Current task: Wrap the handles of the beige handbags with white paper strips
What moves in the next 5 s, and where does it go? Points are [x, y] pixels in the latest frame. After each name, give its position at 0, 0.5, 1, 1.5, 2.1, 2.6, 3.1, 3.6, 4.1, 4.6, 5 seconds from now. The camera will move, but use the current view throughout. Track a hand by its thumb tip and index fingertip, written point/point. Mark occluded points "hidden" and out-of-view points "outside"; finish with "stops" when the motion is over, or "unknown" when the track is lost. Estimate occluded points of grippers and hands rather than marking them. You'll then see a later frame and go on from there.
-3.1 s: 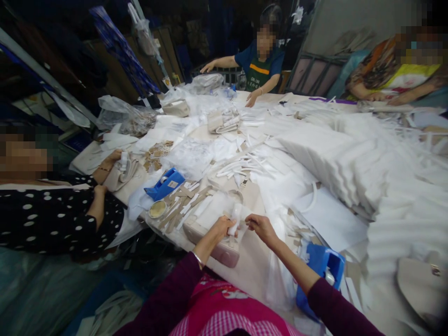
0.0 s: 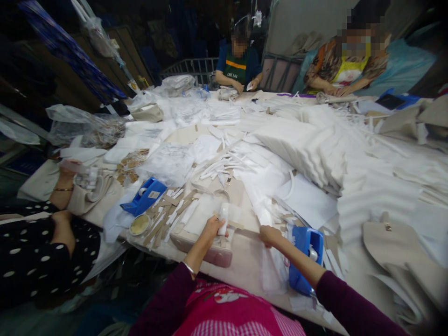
short beige strip: [247, 233] [254, 248] stops
piece of clear tape: hidden hidden hidden hidden hidden hidden hidden hidden hidden [326, 283] [312, 299]
right hand: [257, 235]/[258, 240] [233, 219]/[235, 223] [237, 219]/[235, 221] [225, 215]/[224, 218] [225, 217]/[218, 212] [220, 217]/[221, 217] [239, 219]/[223, 218] [250, 218]/[239, 209] [331, 276]/[330, 274] [328, 285]/[333, 282] [317, 310]/[316, 316]

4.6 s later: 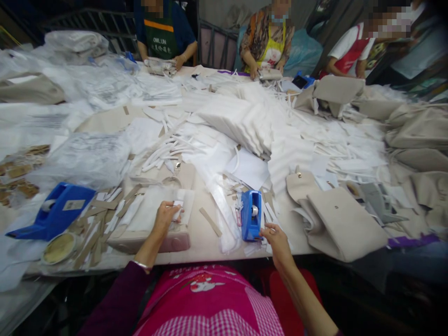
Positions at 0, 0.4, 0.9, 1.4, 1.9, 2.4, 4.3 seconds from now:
beige handbag: [153, 218] [153, 218] [153, 218] [153, 218] [153, 218] [153, 218] [172, 219]
piece of clear tape: [261, 231] [256, 246] [178, 209] [174, 208] [175, 208] [177, 206] hidden
left hand: [182, 206]/[174, 206] [181, 206]/[173, 206] [178, 207]/[171, 209] [179, 207]/[171, 209] [175, 204]/[171, 209] [174, 204]/[172, 208] [127, 196]/[130, 198]
right hand: [261, 231]/[266, 228] [259, 252]/[259, 256] [184, 211]/[186, 217] [180, 208]/[181, 212] [180, 207]/[183, 211] [187, 209]/[186, 203] [200, 197]/[204, 199]

